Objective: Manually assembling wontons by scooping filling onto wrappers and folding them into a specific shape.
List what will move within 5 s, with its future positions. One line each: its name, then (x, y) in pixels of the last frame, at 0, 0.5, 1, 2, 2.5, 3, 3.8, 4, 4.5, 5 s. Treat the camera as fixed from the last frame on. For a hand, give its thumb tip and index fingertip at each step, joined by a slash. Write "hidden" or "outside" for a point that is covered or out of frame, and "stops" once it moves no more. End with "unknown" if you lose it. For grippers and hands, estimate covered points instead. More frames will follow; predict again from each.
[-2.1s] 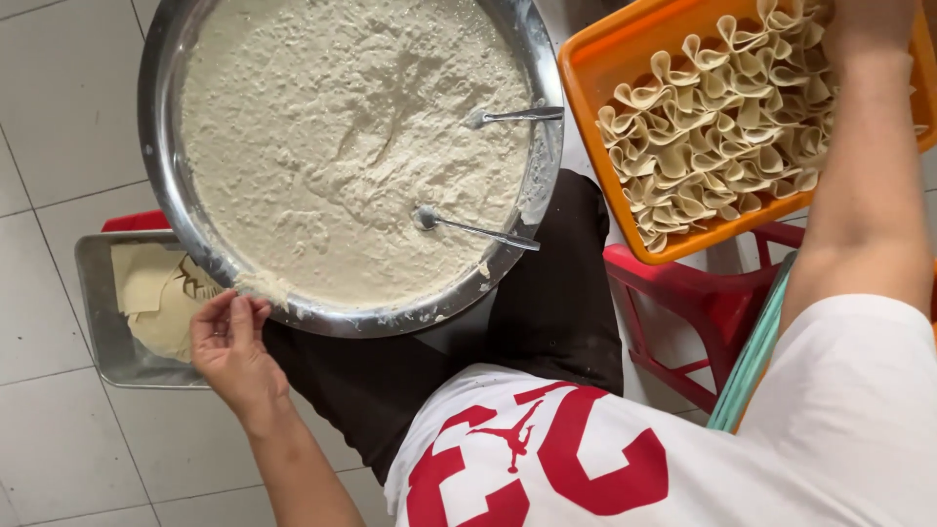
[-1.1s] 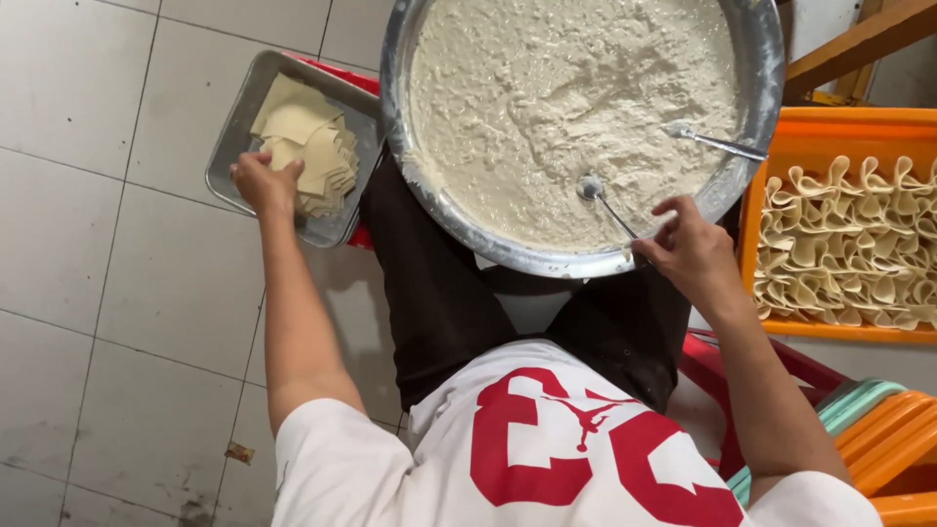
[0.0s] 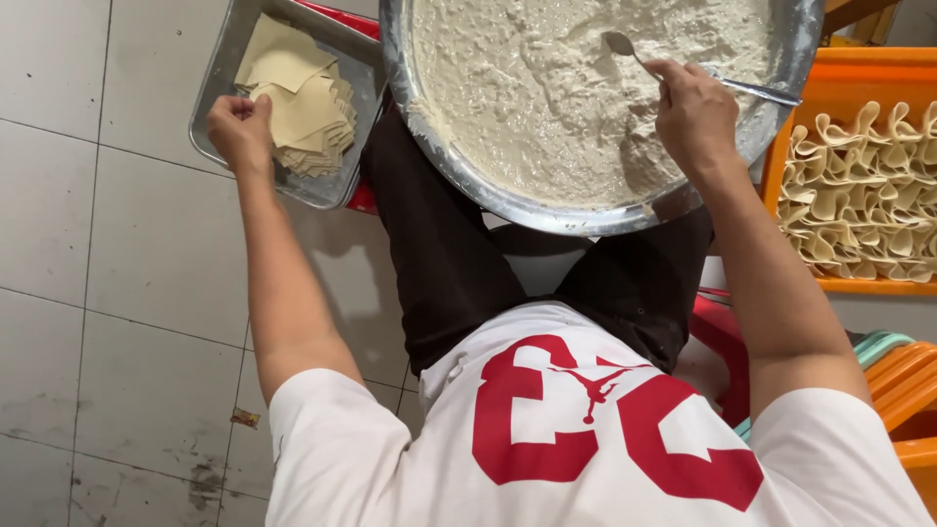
metal spoon: (644, 64) (607, 83) (674, 78) (598, 116) (640, 153) (645, 156) (654, 161) stops
wonton wrapper: (296, 111) (248, 91) (454, 114) (560, 117) (547, 107) (609, 159) (642, 154) (659, 173) (839, 88) (817, 91)
left hand: (263, 97)/(253, 108) (221, 94)/(210, 84) (455, 124)/(441, 88) (519, 99)/(543, 90) (502, 91)/(529, 75) (579, 151)/(610, 148) (632, 169)/(619, 135) (642, 186)/(637, 168) (612, 147)/(614, 124) (429, 108)/(421, 99)
right hand: (666, 82)/(649, 66) (636, 104)/(614, 93) (704, 90)/(681, 78) (643, 163)/(617, 133) (671, 184)/(646, 158) (654, 150)/(678, 151) (649, 181)/(666, 178) (672, 174)/(686, 166) (839, 87)/(838, 92) (800, 116)/(793, 93)

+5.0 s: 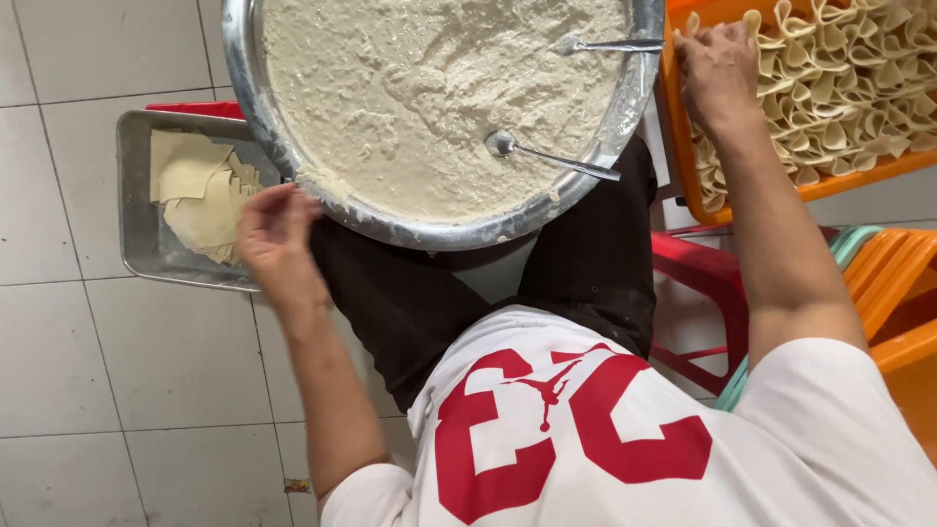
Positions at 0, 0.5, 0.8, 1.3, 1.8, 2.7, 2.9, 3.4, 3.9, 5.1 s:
metal spoon: (552, 157) (556, 159) (550, 157) (573, 99) (572, 141) (556, 141) (540, 143) (495, 146) (517, 135) (560, 142)
wonton wrapper: (204, 214) (219, 204) (216, 205) (198, 218) (173, 227) (369, 175) (374, 172) (439, 161) (439, 164) (447, 163)
left hand: (302, 194)/(289, 189) (204, 200)/(167, 207) (203, 206)/(168, 216) (149, 221)/(146, 230) (156, 246)/(158, 218) (335, 180)/(360, 168) (350, 176)/(367, 174) (400, 153)/(432, 139) (378, 165)/(417, 152) (401, 165)/(428, 148)
right hand: (686, 58)/(674, 37) (589, 180)/(610, 164) (565, 175)/(571, 146) (602, 110)/(579, 102) (599, 156)/(578, 140) (575, 151)/(552, 142) (569, 155)/(541, 146) (560, 182)/(509, 164) (579, 172)/(523, 154) (547, 171)/(534, 145)

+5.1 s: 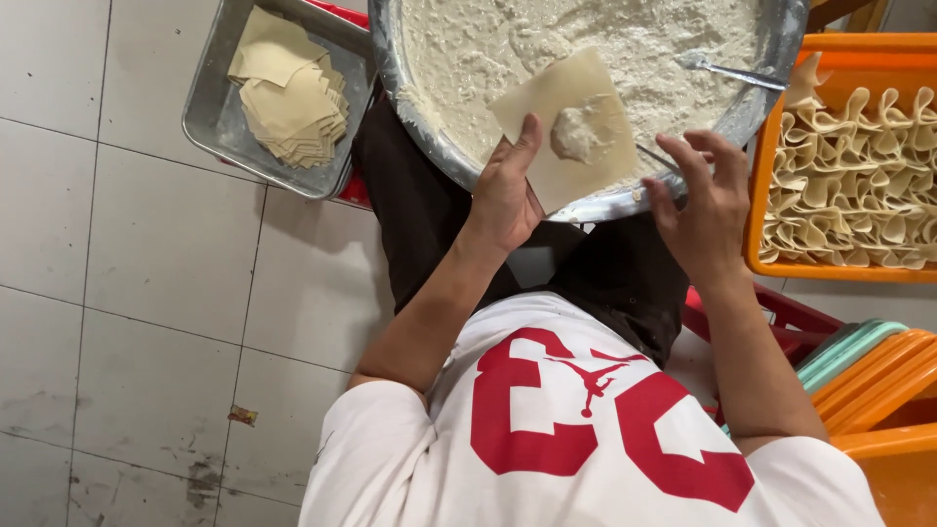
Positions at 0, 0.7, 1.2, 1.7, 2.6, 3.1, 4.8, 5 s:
wonton wrapper: (571, 130) (597, 143) (631, 159) (715, 159) (923, 162) (907, 96) (853, 94) (853, 94)
left hand: (531, 116)/(558, 110) (596, 147)/(602, 129) (623, 174)/(622, 134) (674, 177)/(674, 155) (750, 118)/(775, 81) (772, 93)/(762, 102) (792, 138)/(805, 133) (768, 131)/(782, 108)
right hand: (655, 172)/(658, 141) (634, 160)/(657, 166) (636, 192)/(654, 181) (716, 160)/(694, 164) (904, 169)/(925, 164) (888, 115)/(898, 101) outside (925, 101)/(935, 108)

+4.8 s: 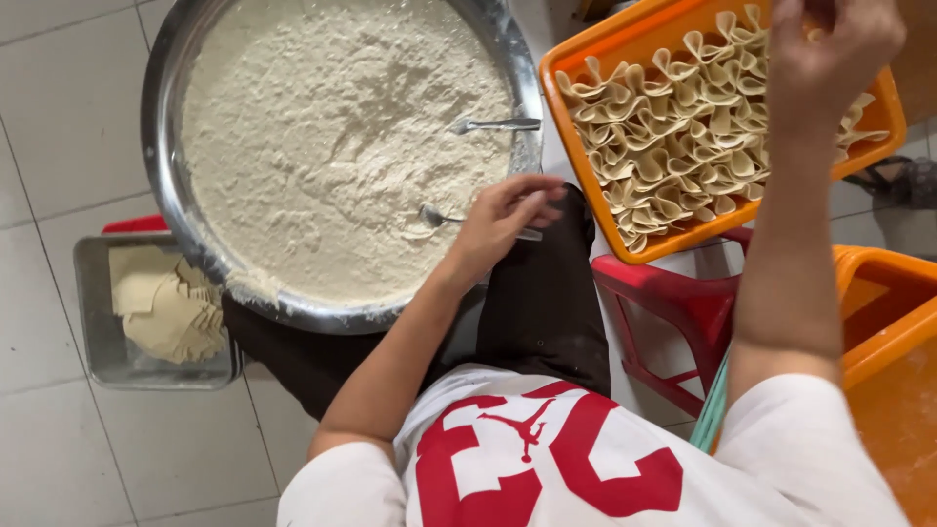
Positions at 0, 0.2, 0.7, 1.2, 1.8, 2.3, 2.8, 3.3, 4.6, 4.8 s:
metal spoon: (457, 221) (457, 221) (457, 221) (457, 221) (457, 221) (457, 221) (457, 221) (436, 203) (380, 109) (378, 129)
folded wonton: hidden (550, 135) (453, 240) (459, 256) hidden hidden hidden hidden hidden hidden
wonton wrapper: (142, 277) (142, 277) (142, 277) (142, 277) (142, 277) (142, 277) (142, 277) (126, 260) (85, 313) (30, 343)
left hand: (543, 193)/(559, 178) (530, 188)/(537, 158) (441, 246)/(440, 221) (439, 251)/(439, 231) (263, 260)/(262, 258) (172, 298)/(165, 294) (173, 286)/(142, 281) (143, 268)/(147, 264) (88, 325)/(101, 330) (3, 371)/(24, 364)
right hand: outside/(779, 16) (613, 130)/(625, 132) (460, 245)/(484, 245) (475, 251)/(448, 264) (797, 15)/(789, 9) unknown

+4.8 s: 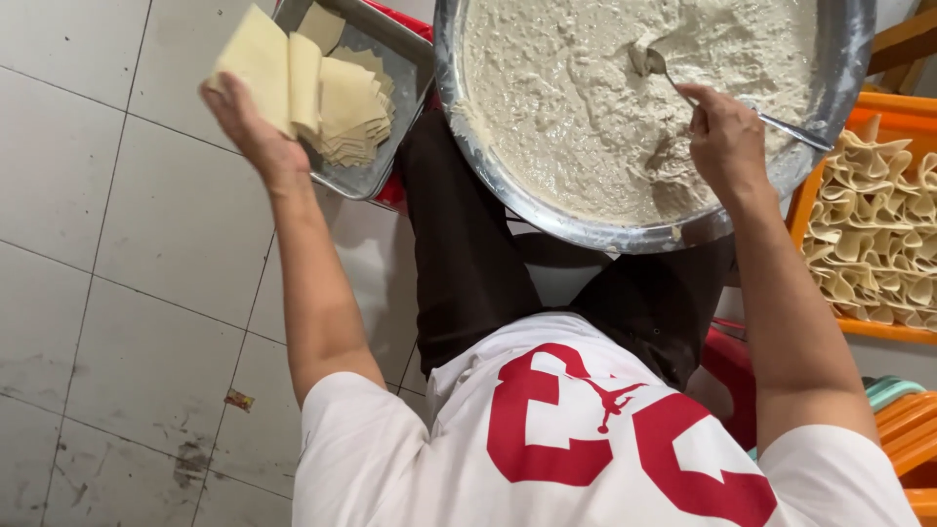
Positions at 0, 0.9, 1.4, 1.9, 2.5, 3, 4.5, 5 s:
metal spoon: (674, 83) (679, 86) (696, 98) (632, 124) (683, 183) stops
wonton wrapper: (261, 67) (262, 47) (481, 84) (602, 119) (602, 131) (650, 160) (808, 152) hidden
left hand: (234, 78)/(244, 84) (208, 52)/(221, 47) (457, 84)/(475, 70) (572, 87)/(596, 93) (571, 89)/(597, 81) (610, 123)/(662, 136) (712, 159)/(722, 138) (669, 151)/(675, 139)
right hand: (703, 107)/(683, 84) (707, 114)/(687, 90) (730, 129)/(711, 108) (684, 183)/(669, 152) (695, 201)/(705, 163) (690, 169)/(716, 172) (824, 158)/(816, 156) (912, 127)/(908, 128)

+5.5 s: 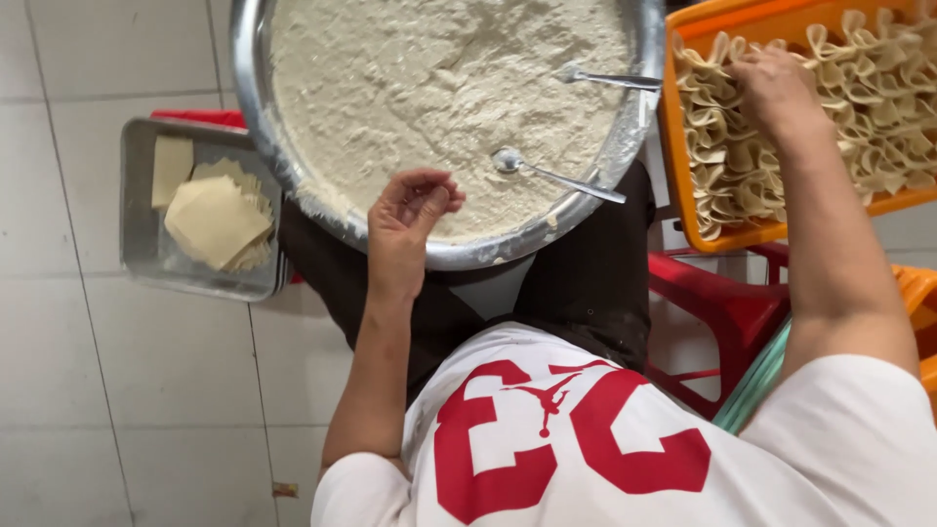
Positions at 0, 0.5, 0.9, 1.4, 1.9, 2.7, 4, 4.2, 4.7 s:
metal spoon: (558, 177) (558, 177) (527, 151) (507, 54) (497, 76) (459, 131) (526, 217) stops
wonton wrapper: (218, 221) (218, 221) (210, 209) (217, 209) (161, 221) (420, 143) (465, 164) (471, 177) (504, 195)
left hand: (441, 190)/(440, 177) (184, 231)/(167, 224) (214, 208)/(177, 217) (215, 211)/(167, 213) (121, 223)/(130, 220) (371, 134)/(401, 123) (451, 171)/(456, 139) (458, 179)/(461, 150) (496, 204)/(484, 182)
right hand: (747, 85)/(725, 77) (573, 170)/(592, 156) (549, 172)/(529, 157) (554, 75)/(518, 54) (527, 87)/(500, 77) (514, 174)/(482, 151) (516, 176)/(516, 161) (491, 222)/(496, 178) (503, 202)/(510, 191)

